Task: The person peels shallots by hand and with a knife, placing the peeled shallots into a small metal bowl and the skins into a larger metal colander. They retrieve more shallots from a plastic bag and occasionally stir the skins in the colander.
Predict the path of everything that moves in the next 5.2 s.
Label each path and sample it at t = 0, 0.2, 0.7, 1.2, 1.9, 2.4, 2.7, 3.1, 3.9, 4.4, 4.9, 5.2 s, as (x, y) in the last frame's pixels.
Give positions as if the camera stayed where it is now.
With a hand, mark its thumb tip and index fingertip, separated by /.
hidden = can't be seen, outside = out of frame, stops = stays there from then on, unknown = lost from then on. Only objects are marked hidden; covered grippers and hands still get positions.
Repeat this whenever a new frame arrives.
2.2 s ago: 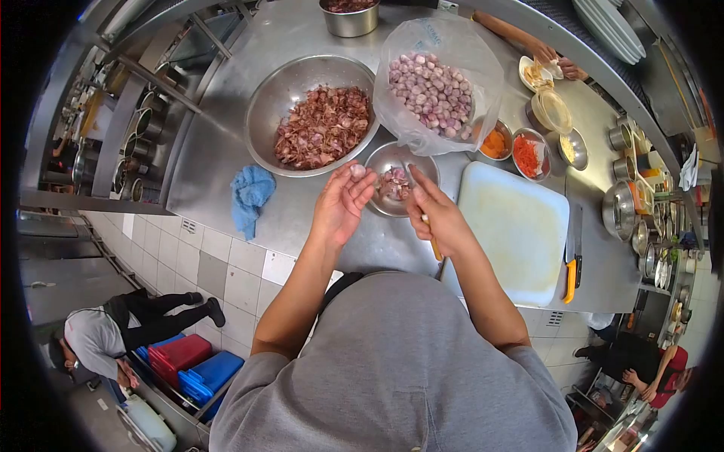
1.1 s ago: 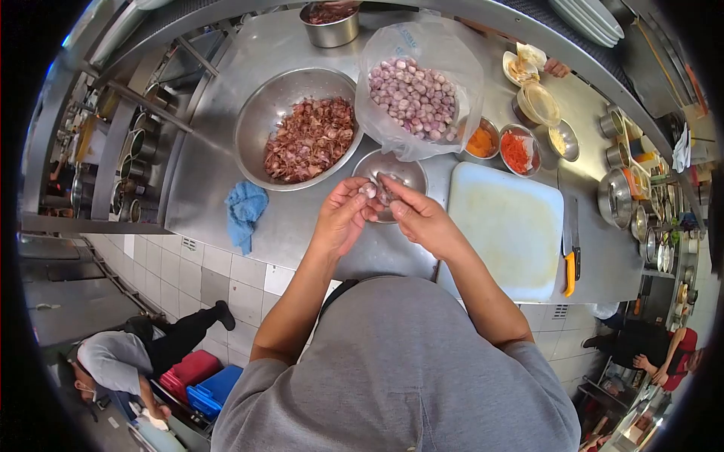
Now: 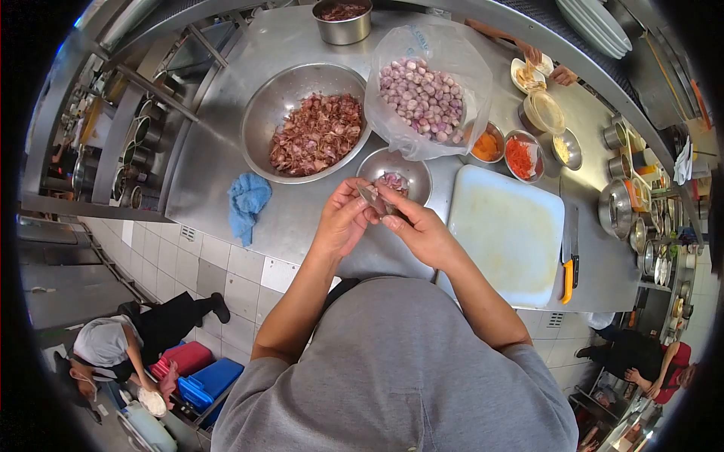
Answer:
small knife with orange-brown handle: (386, 210) (388, 205) (400, 202) (415, 193) (425, 206) (413, 209) (411, 208) (413, 207) (419, 208) (384, 179) (381, 180) (395, 194)
small shallot: hidden hidden hidden hidden hidden hidden hidden hidden hidden (317, 130) (364, 157) (378, 171)
left hand: (364, 199)/(367, 187) (365, 200)/(368, 187) (367, 194)/(374, 177) (356, 189)/(371, 172) (393, 165)/(392, 151) (307, 153)/(312, 130) (291, 143)/(289, 134) (288, 116)/(287, 109) (285, 123)/(290, 108) (313, 127)/(316, 116) (355, 163)/(359, 145) (369, 179)/(375, 160)
right hand: (386, 220)/(379, 188) (388, 215)/(380, 186) (396, 201)/(386, 182) (409, 184)/(400, 165) (430, 176)/(409, 179) (406, 187)/(392, 184) (403, 192)/(392, 187) (404, 191)/(394, 188) (408, 196)/(396, 187) (373, 162)/(365, 154) (378, 185)/(380, 146) (395, 201)/(391, 162)

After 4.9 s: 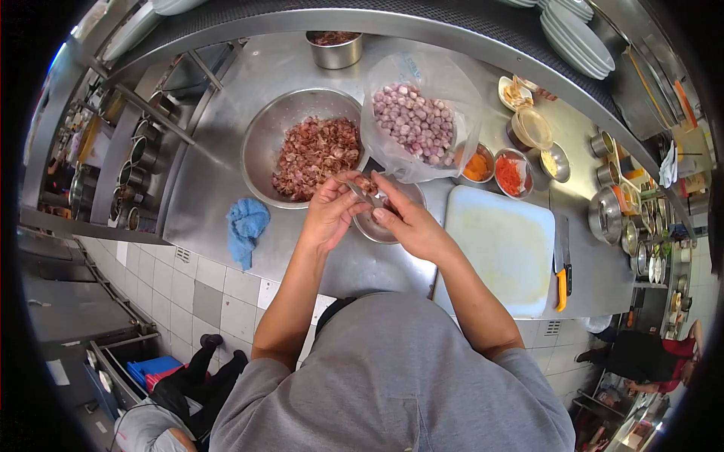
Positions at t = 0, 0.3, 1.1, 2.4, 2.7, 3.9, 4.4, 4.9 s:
small knife with orange-brown handle: (380, 207) (394, 220) (420, 226) (421, 223) (427, 219) (394, 226) (395, 226) (403, 233)
small shallot: (363, 185) (377, 198) (398, 203) (405, 202) (410, 201) (377, 206) (382, 214) (375, 210)
left hand: (355, 192)/(358, 173) (368, 206)/(373, 188) (395, 207)/(398, 194) (393, 206)/(396, 192) (385, 216)/(385, 208) (374, 213)/(374, 193) (371, 217)/(378, 205) (367, 210)/(373, 193)
right hand: (378, 212)/(378, 175) (394, 227)/(389, 190) (413, 204)/(406, 203) (417, 203)/(412, 200) (423, 201)/(416, 202) (393, 230)/(389, 197) (396, 236)/(388, 206) (398, 230)/(383, 212)

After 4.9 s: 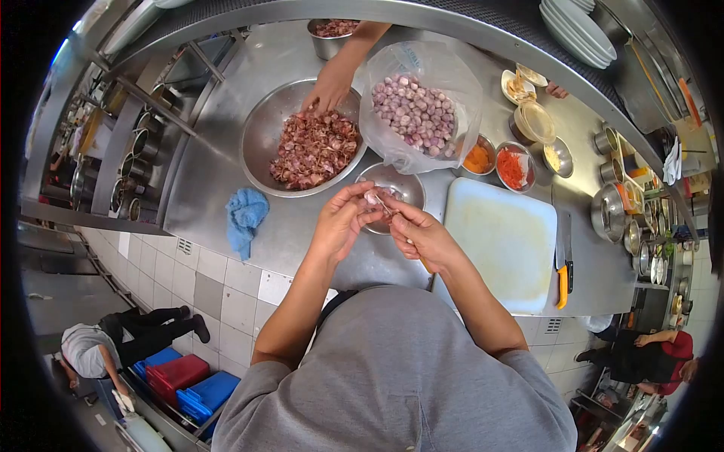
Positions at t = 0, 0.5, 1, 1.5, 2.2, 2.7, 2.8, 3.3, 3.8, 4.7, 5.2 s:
small knife with orange-brown handle: (399, 223) (414, 217) (390, 219) (394, 212) (403, 212) (419, 202) (419, 201) (415, 213) (418, 228) (433, 236) (433, 226)
small shallot: (372, 199) (368, 196) (371, 199) (374, 200) (378, 196) (364, 205) (356, 198) hidden hidden hidden hidden
left hand: (363, 199)/(370, 182) (367, 203)/(372, 185) (367, 209)/(361, 193) (369, 201)/(370, 184) (370, 201)/(375, 190) (357, 200)/(367, 188) (347, 193)/(359, 184) (379, 104)/(379, 81) (376, 230)/(385, 202) (303, 159)/(304, 148) (276, 120)/(270, 115)
right hand: (394, 219)/(380, 201) (408, 204)/(398, 184) (388, 230)/(380, 194) (391, 217)/(385, 192) (397, 210)/(392, 189) (413, 197)/(408, 175) (413, 195)/(410, 173) (406, 210)/(425, 179) (413, 238)/(423, 195) (419, 243)/(415, 221) (420, 236)/(417, 215)

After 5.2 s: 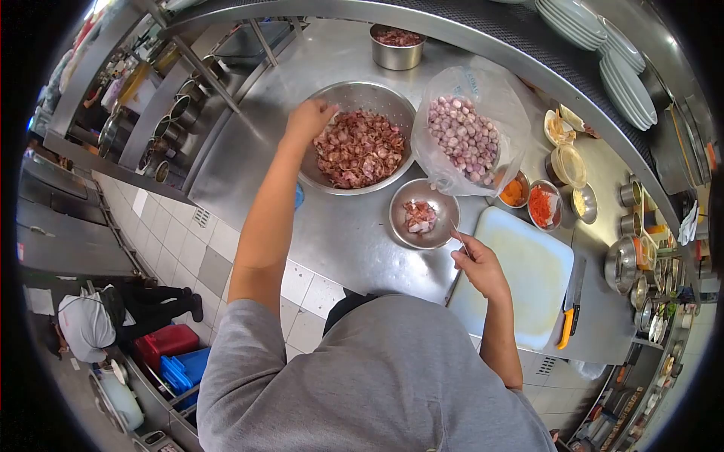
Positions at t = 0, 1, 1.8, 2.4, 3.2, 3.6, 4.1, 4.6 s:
small knife with orange-brown handle: (466, 249) (461, 254) (461, 254) (459, 239) (445, 239) (441, 241) (451, 249) (453, 251)
small shallot: hidden hidden hidden (366, 159) (431, 218) (432, 229) stops
left hand: (331, 116)/(326, 110) (338, 155)/(340, 134) (347, 152)/(338, 145) (358, 153)/(363, 152) (424, 223)/(427, 208) (426, 231)/(431, 221) (428, 226)/(434, 214) (423, 225)/(428, 212)
right hand: (453, 256)/(453, 235) (449, 258)/(449, 240) (448, 258)/(448, 239) (450, 236)/(447, 214) (444, 246)/(446, 212) (439, 250)/(440, 226) (451, 233)/(443, 225) (451, 233)/(440, 225)

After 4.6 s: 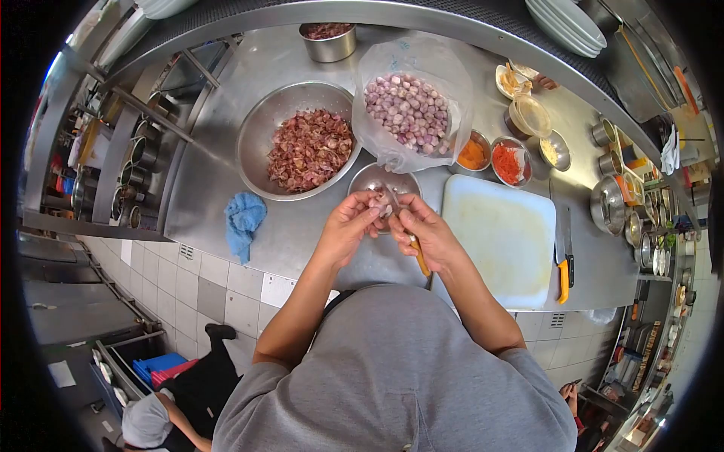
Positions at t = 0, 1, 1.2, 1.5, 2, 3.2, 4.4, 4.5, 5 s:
small knife with orange-brown handle: (408, 231) (393, 218) (404, 229) (399, 231) (407, 223) (395, 220) (402, 215) (406, 214) (418, 225)
small shallot: (381, 208) (379, 212) (379, 204) (375, 201) (364, 202) (373, 203) (361, 201) (357, 202) hidden
left hand: (373, 210)/(377, 196) (374, 214)/(380, 203) (372, 205)/(378, 195) (375, 209)/(376, 192) (363, 206)/(366, 191) (370, 209)/(365, 195) (353, 202)/(361, 192) (346, 201)/(358, 192) (378, 101)/(375, 92)
right hand: (401, 212)/(390, 207) (392, 221)/(388, 201) (395, 212)/(388, 204) (393, 213)/(385, 205) (401, 205)/(395, 198) (393, 223)/(382, 203) (398, 219)/(400, 188) (402, 217)/(404, 189) (412, 225)/(412, 202)

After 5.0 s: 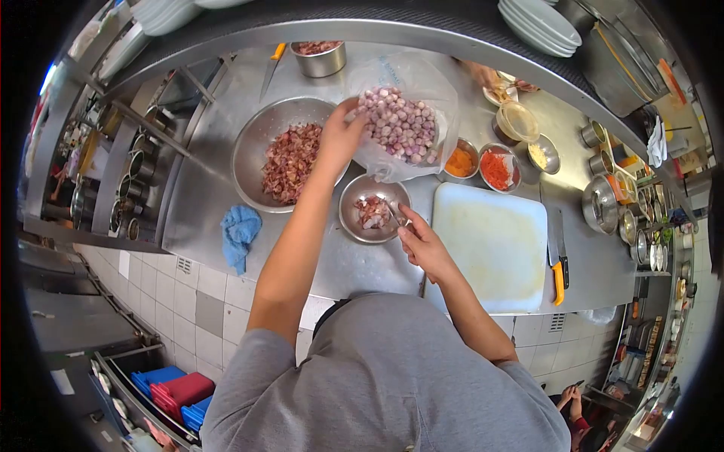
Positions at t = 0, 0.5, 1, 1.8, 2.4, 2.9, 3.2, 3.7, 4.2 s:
small knife with orange-brown handle: (406, 232) (382, 229) (383, 221) (412, 232) (403, 216) (413, 223) (416, 223) (413, 234) (404, 232)
left hand: (364, 113)/(362, 105) (369, 236)/(368, 245) (371, 214)/(370, 227) (387, 110)/(389, 107) (271, 183)/(268, 153) (275, 168)/(273, 150) (263, 146)/(264, 136) (289, 166)/(292, 155) (326, 173)/(329, 156)
right hand: (401, 232)/(401, 210) (379, 228)/(379, 204) (375, 225)/(381, 200) (400, 243)/(397, 225) (388, 220)/(383, 218) (397, 227)/(394, 224) (401, 228)/(398, 224) (399, 239)/(396, 233) (390, 237)/(387, 232)

